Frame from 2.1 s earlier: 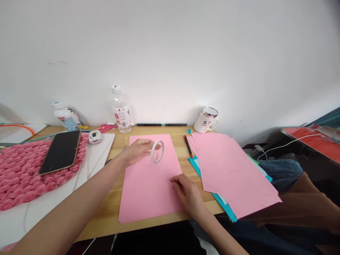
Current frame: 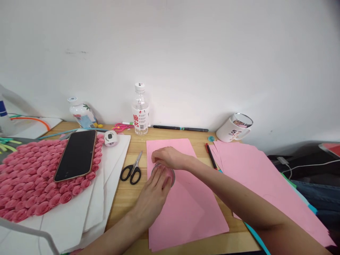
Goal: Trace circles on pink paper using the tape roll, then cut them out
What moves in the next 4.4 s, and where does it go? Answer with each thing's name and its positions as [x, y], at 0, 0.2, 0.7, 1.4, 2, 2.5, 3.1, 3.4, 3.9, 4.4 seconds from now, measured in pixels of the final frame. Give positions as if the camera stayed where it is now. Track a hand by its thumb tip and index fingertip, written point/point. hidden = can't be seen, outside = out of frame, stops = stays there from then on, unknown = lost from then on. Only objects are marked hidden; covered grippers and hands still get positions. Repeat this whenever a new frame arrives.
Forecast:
left hand: [161, 189]/[172, 179] [158, 192]/[173, 177] [158, 191]/[173, 178] [167, 184]/[173, 186] [171, 183]/[175, 182] [170, 184]/[175, 182] [169, 185]/[174, 184] [169, 184]/[173, 185] [170, 184]/[175, 179] [165, 184]/[171, 185]
right hand: [159, 161]/[156, 165] [155, 164]/[153, 168] [157, 162]/[157, 166] [182, 173]/[178, 172] [184, 191]/[182, 188] [181, 187]/[180, 189] [184, 202]/[179, 202] [171, 198]/[167, 201] [187, 190]/[179, 191] [170, 157]/[166, 159]

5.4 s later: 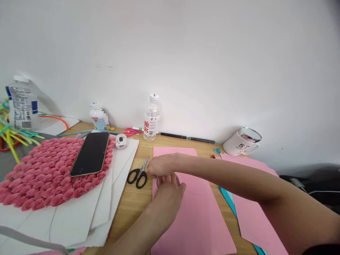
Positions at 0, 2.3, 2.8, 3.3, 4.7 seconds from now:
left hand: [169, 197]/[174, 190] [167, 194]/[179, 175] [170, 197]/[182, 176] [172, 195]/[181, 178] [172, 197]/[178, 178]

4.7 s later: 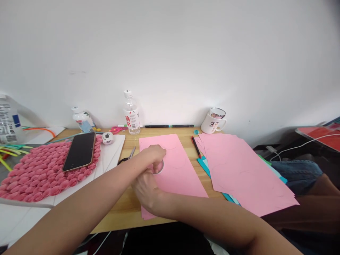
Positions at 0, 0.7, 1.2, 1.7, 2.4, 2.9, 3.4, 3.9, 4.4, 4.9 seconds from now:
white tape roll: [154, 164] [154, 164] [151, 148] [155, 172] [153, 172] [155, 175] [156, 176] [155, 174] stops
thin stack of pink paper: [167, 173] [167, 173] [166, 157] stops
small piece of pencil lead: hidden [172, 201] [166, 178] [172, 173] [166, 159] hidden hidden hidden hidden [166, 174]
left hand: [154, 173]/[160, 160] [154, 173]/[156, 176] [148, 157]/[150, 159] [151, 182]/[154, 185] [153, 187]/[158, 183] [155, 190]/[164, 174] [154, 192]/[164, 177] [151, 186]/[164, 176] [158, 176]/[163, 178] [159, 180]/[163, 179]

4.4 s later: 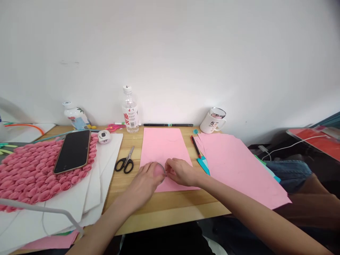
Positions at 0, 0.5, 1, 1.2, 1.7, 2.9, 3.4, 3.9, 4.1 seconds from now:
small piece of pencil lead: hidden [167, 175] [165, 183] hidden hidden hidden hidden hidden hidden
left hand: [159, 178]/[164, 180] [160, 181]/[164, 181] [157, 182]/[164, 178] [158, 181]/[164, 178] [154, 178]/[160, 174] [155, 182]/[162, 177] [155, 187]/[161, 174] [158, 191]/[162, 176] [159, 192]/[161, 176]
right hand: [170, 173]/[167, 172] [172, 177]/[169, 178] [169, 186]/[168, 193] [162, 197]/[158, 199] [158, 193]/[155, 196] [160, 155]/[156, 157] [142, 172]/[141, 177] [144, 167]/[147, 171] [156, 159]/[155, 165]

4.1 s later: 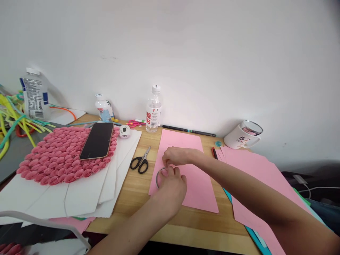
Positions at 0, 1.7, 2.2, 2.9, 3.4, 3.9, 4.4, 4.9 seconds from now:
white tape roll: [167, 180] [169, 181] [171, 183] [173, 163] [196, 182] stops
left hand: [170, 200]/[175, 183] [168, 191]/[182, 175] [172, 182]/[176, 186] [174, 173]/[174, 176] [197, 192]/[198, 195] [193, 193]/[197, 196] [202, 195]/[202, 192] [195, 196]/[209, 184]
right hand: [172, 163]/[171, 170] [161, 198]/[150, 193] [206, 190]/[201, 188] [217, 184]/[210, 185] [222, 183]/[215, 183] [215, 175]/[210, 177] [210, 167]/[205, 170] [191, 167]/[185, 168]

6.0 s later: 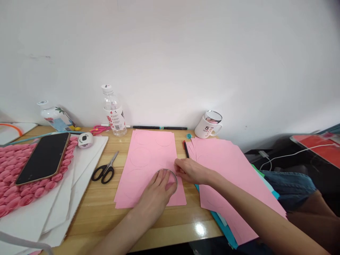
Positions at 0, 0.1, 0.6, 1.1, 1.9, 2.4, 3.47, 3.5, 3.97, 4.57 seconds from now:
left hand: [166, 189]/[175, 183] [168, 188]/[175, 182] [174, 189]/[174, 190] [169, 193]/[175, 189] [167, 188]/[175, 188] [168, 193]/[175, 187] [167, 192]/[177, 183] [168, 191]/[177, 183] [166, 198]/[178, 181] [167, 203]/[174, 196]
right hand: [180, 173]/[178, 174] [182, 177]/[180, 176] [186, 195]/[183, 196] [182, 193]/[178, 194] [168, 204]/[164, 207] [185, 205]/[180, 209] [182, 201]/[177, 204] [185, 198]/[180, 202] [159, 176]/[155, 175] [154, 186]/[152, 186]

